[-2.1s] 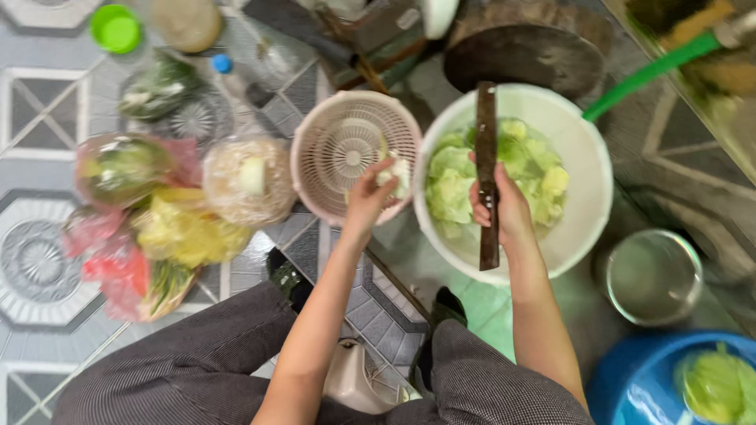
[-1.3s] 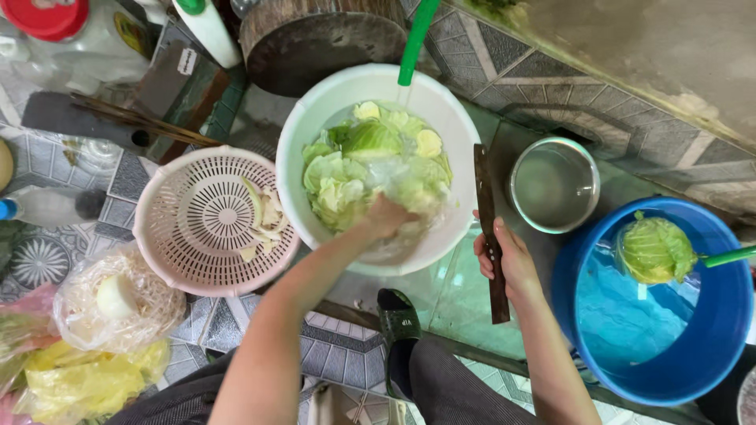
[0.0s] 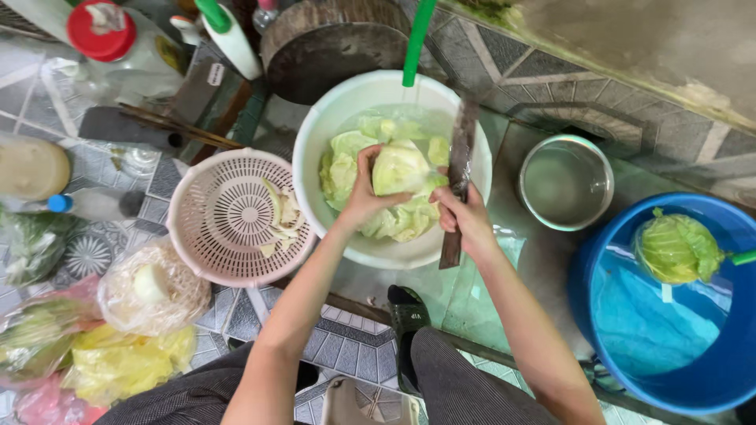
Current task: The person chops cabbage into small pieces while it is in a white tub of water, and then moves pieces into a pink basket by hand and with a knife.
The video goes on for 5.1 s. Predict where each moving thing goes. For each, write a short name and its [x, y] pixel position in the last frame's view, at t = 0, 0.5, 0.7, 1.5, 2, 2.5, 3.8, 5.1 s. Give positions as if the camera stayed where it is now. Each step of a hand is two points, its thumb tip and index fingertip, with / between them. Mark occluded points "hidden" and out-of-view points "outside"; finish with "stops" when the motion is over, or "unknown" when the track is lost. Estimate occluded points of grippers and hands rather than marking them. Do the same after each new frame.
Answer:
large dark kitchen knife: [458, 179] [374, 167] [372, 202] [345, 183] [342, 173] [337, 173] [258, 229] [354, 160]
large cabbage wedge: [399, 171] [369, 193] [354, 187] [331, 186] [333, 187] [326, 191] [212, 263] [321, 187]
left hand: [410, 200]/[385, 148] [388, 222]/[366, 171] [369, 207]/[335, 160] [355, 200]/[320, 163] [361, 206]/[323, 165] [356, 209]/[308, 170] [259, 261]/[193, 231] [347, 202]/[323, 152]
right hand: [439, 193]/[442, 175] [392, 209]/[402, 175] [394, 240]/[398, 217] [380, 223]/[383, 170] [379, 216]/[377, 162] [375, 214]/[370, 164] [269, 239]/[261, 242] [358, 199]/[356, 176]

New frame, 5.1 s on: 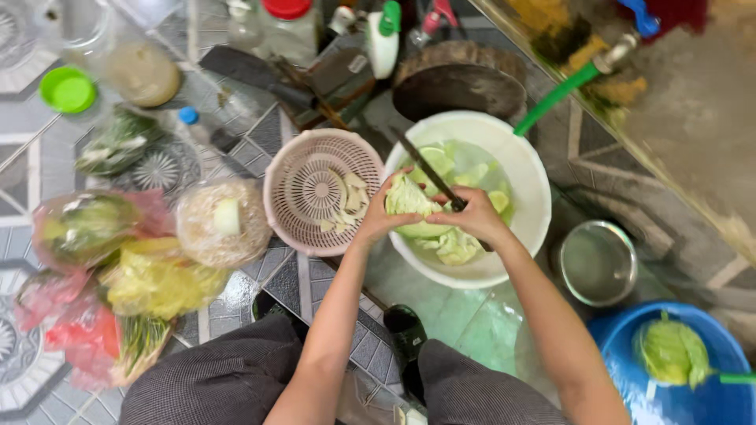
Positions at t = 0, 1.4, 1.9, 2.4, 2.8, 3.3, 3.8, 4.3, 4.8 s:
large dark kitchen knife: [439, 185] [506, 211] [493, 200] [555, 206] [486, 198] [480, 193] [494, 198] [489, 202] [535, 217]
large cabbage wedge: [409, 197] [450, 221] [446, 212] [433, 196] [449, 214] [443, 212] [445, 205] [453, 219] [437, 198]
left hand: [421, 219]/[414, 168] [452, 230]/[443, 187] [456, 241]/[446, 185] [437, 216]/[416, 168] [456, 242]/[444, 185] [452, 235]/[439, 186] [454, 237]/[441, 179] [465, 255]/[465, 197] [442, 222]/[425, 171]
right hand: [430, 220]/[432, 200] [478, 230]/[487, 224] [467, 226]/[467, 218] [521, 226]/[520, 217] [456, 229]/[462, 219] [460, 227]/[462, 219] [468, 227]/[475, 221] [466, 229]/[467, 219] [507, 235]/[512, 228]

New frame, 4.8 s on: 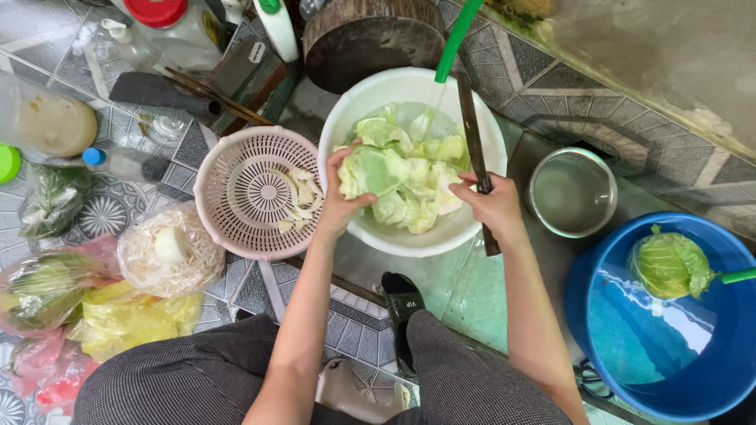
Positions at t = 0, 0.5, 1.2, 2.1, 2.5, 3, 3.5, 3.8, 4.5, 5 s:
large dark kitchen knife: [476, 162] [411, 162] [419, 158] [404, 165] [406, 199] [433, 186] [403, 187] [429, 190] [482, 172] [453, 194]
large cabbage wedge: [367, 172] [389, 187] [386, 188] [381, 186] [366, 166] [381, 175] [374, 170] [396, 172] [396, 183] [377, 192]
left hand: [378, 195]/[347, 149] [400, 208]/[394, 165] [403, 213]/[392, 160] [401, 202]/[386, 164] [353, 162]/[344, 160] [373, 170]/[365, 165] [372, 169]/[361, 163] [390, 173]/[378, 163] [398, 187]/[381, 178] [377, 199]/[375, 176]
right hand: [452, 188]/[457, 180] [402, 197]/[407, 193] [401, 192]/[408, 187] [392, 195]/[391, 189] [412, 236]/[420, 209] [431, 194]/[445, 175] [408, 212]/[415, 193] [424, 200]/[420, 197] [457, 188]/[468, 191] [440, 204]/[440, 201]

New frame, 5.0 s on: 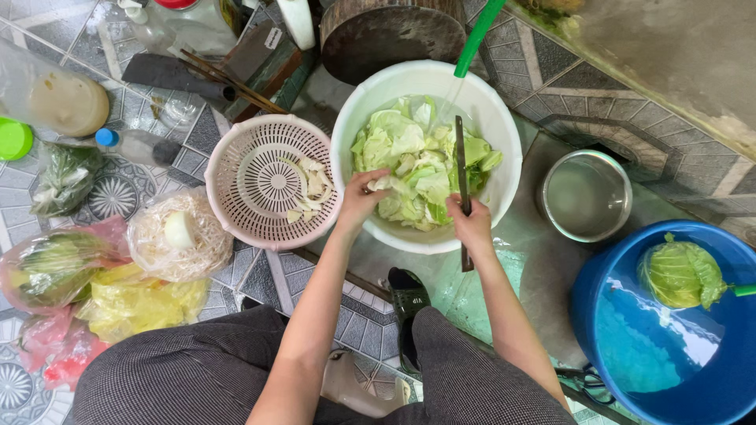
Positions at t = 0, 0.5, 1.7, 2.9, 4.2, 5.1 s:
large dark kitchen knife: [463, 192] [424, 156] [414, 200] [448, 199] [410, 198] [486, 192]
large cabbage wedge: [387, 185] [387, 188] [356, 180] hidden hidden hidden
left hand: [387, 192]/[386, 169] [364, 202]/[359, 180] [349, 187]/[350, 175] [404, 191]/[399, 177] [383, 169]/[383, 162] [341, 186]/[327, 170]
right hand: [450, 202]/[450, 199] [402, 182]/[402, 168] [424, 192]/[413, 202] [455, 214]/[453, 199] [420, 225]/[420, 203] [474, 195]/[469, 195]

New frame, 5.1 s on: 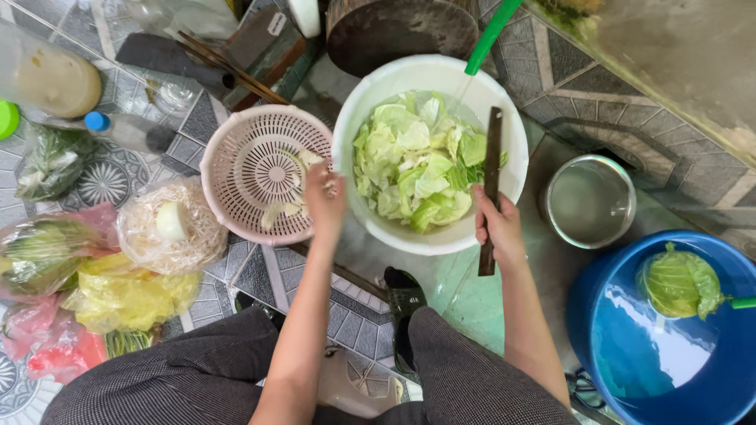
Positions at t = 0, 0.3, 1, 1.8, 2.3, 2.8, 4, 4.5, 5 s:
large dark kitchen knife: [491, 190] [493, 198] [464, 197] [488, 203] [507, 205] [506, 208] [473, 199] [442, 193] [496, 195]
small pale cabbage chunk: hidden hidden hidden hidden [468, 184] [468, 184] [459, 142] [459, 146] [454, 174]
left hand: [341, 179]/[327, 163] [410, 190]/[400, 168] [335, 190]/[331, 194] [339, 179]/[319, 158] [430, 172]/[434, 123] [416, 148]/[410, 117] [432, 152]/[424, 147] [418, 159]/[413, 150] [428, 172]/[437, 166]
right hand: [480, 193]/[473, 193] [478, 205]/[474, 200] [452, 207]/[448, 200] [470, 214]/[474, 211] [493, 217]/[493, 218] [494, 220]/[498, 203] [468, 224]/[477, 201] [441, 220]/[448, 198] [485, 210]/[487, 196]

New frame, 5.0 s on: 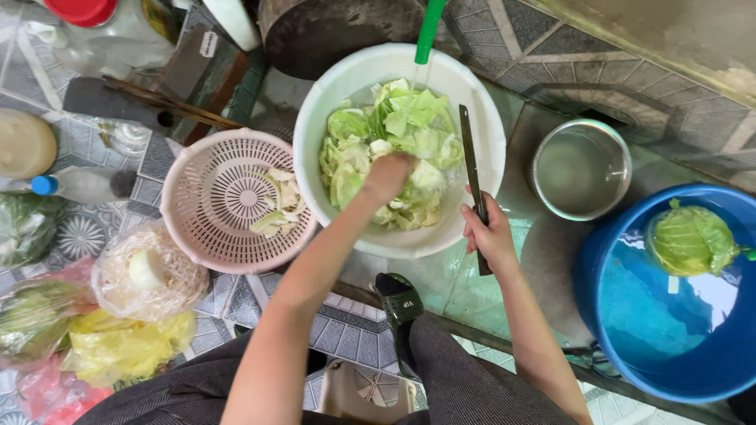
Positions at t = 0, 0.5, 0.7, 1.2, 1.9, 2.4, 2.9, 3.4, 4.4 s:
large dark kitchen knife: [474, 189] [468, 169] [454, 153] [438, 153] [417, 180] [389, 195] [313, 224] [283, 211] [486, 201]
small pale cabbage chunk: [423, 177] [431, 180] [421, 192] [403, 195] [370, 176] [341, 182] [214, 221] [193, 255] hidden
pile of cut cabbage leaves: [390, 155] [390, 155] [390, 155] [390, 155] [390, 155] [390, 155] [390, 155] [390, 155] [409, 159]
left hand: [406, 169]/[415, 162] [435, 207]/[422, 165] [430, 213]/[420, 168] [398, 193]/[402, 168] [365, 158]/[359, 144] [345, 156]/[349, 158] [244, 191]/[253, 192] [232, 219]/[242, 220] [425, 161]/[412, 138]
right hand: [464, 208]/[466, 190] [448, 192]/[453, 186] [436, 182]/[445, 186] [415, 184]/[427, 186] [420, 209]/[425, 179] [401, 229]/[404, 198] [347, 258]/[338, 228] [302, 230]/[297, 213] [485, 206]/[479, 206]

